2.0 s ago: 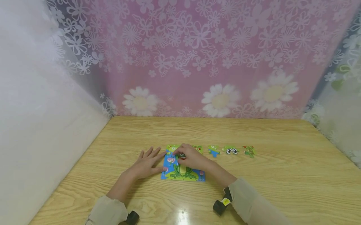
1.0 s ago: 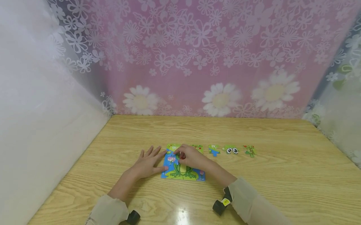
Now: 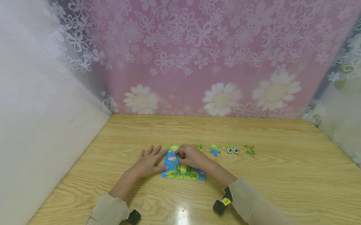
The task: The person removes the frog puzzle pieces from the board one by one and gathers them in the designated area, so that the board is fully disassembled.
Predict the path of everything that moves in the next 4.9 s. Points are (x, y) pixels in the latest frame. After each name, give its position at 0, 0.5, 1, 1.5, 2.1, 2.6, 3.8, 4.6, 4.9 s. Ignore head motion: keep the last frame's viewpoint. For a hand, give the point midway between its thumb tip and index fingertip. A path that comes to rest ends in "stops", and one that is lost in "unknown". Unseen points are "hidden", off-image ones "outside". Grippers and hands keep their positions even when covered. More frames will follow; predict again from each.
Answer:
blue puzzle piece with pink lotus: (172, 159) (173, 158) (190, 157) (209, 157) (216, 162) stops
right hand: (180, 157) (182, 156) (198, 154) (218, 156) (225, 160) (225, 160) (210, 157) (188, 160) (188, 160)

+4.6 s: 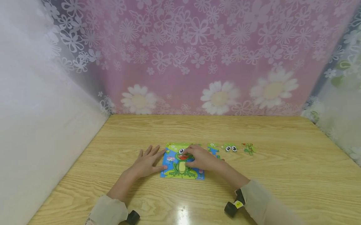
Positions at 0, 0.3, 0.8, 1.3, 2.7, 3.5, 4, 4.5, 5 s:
frog mouth puzzle piece: (183, 159) (183, 159) (182, 159) (187, 158) (233, 159) (235, 162) (235, 162) (233, 159) (233, 159)
right hand: (187, 160) (186, 159) (187, 159) (192, 157) (237, 157) (239, 160) (239, 160) (235, 158) (211, 157)

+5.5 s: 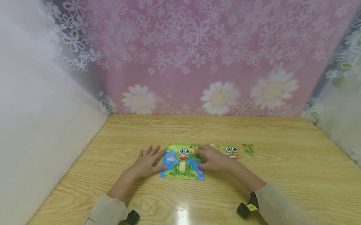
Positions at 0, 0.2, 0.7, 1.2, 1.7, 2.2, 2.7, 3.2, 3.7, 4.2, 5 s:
blue and green pond puzzle piece: (197, 161) (197, 161) (197, 161) (197, 161) (197, 161) (198, 160) (213, 155) (232, 154) (247, 155) (253, 159) (254, 162)
right hand: (199, 160) (198, 160) (198, 160) (197, 160) (197, 160) (200, 156) (216, 155) (235, 154) (249, 155) (256, 158) (257, 162)

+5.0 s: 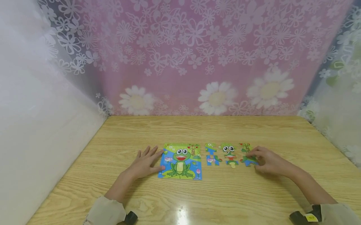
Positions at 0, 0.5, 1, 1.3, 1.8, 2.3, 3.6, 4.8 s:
right hand: (253, 161) (253, 161) (253, 159) (246, 155) (217, 154) (192, 157) (174, 166) (175, 165)

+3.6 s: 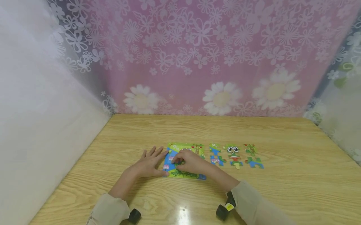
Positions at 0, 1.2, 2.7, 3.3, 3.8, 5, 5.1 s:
corner puzzle piece with lotus bud and lily pad: (170, 170) (170, 169) (216, 171) (219, 176) (219, 176) (219, 180) (219, 180)
right hand: (178, 166) (179, 165) (221, 168) (225, 173) (225, 173) (195, 168) (193, 168)

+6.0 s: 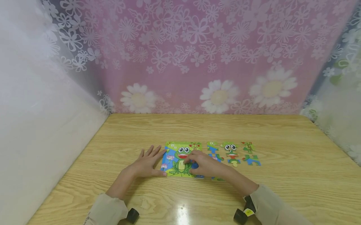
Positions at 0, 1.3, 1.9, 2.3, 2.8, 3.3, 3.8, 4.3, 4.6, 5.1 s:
frog belly and legs puzzle piece: (181, 168) (181, 168) (181, 168) (181, 168) (181, 168) (190, 165) (214, 166) (231, 170) (236, 174) (236, 174)
right hand: (190, 167) (191, 167) (191, 167) (191, 167) (191, 166) (200, 164) (225, 164) (242, 168) (245, 171) (246, 172)

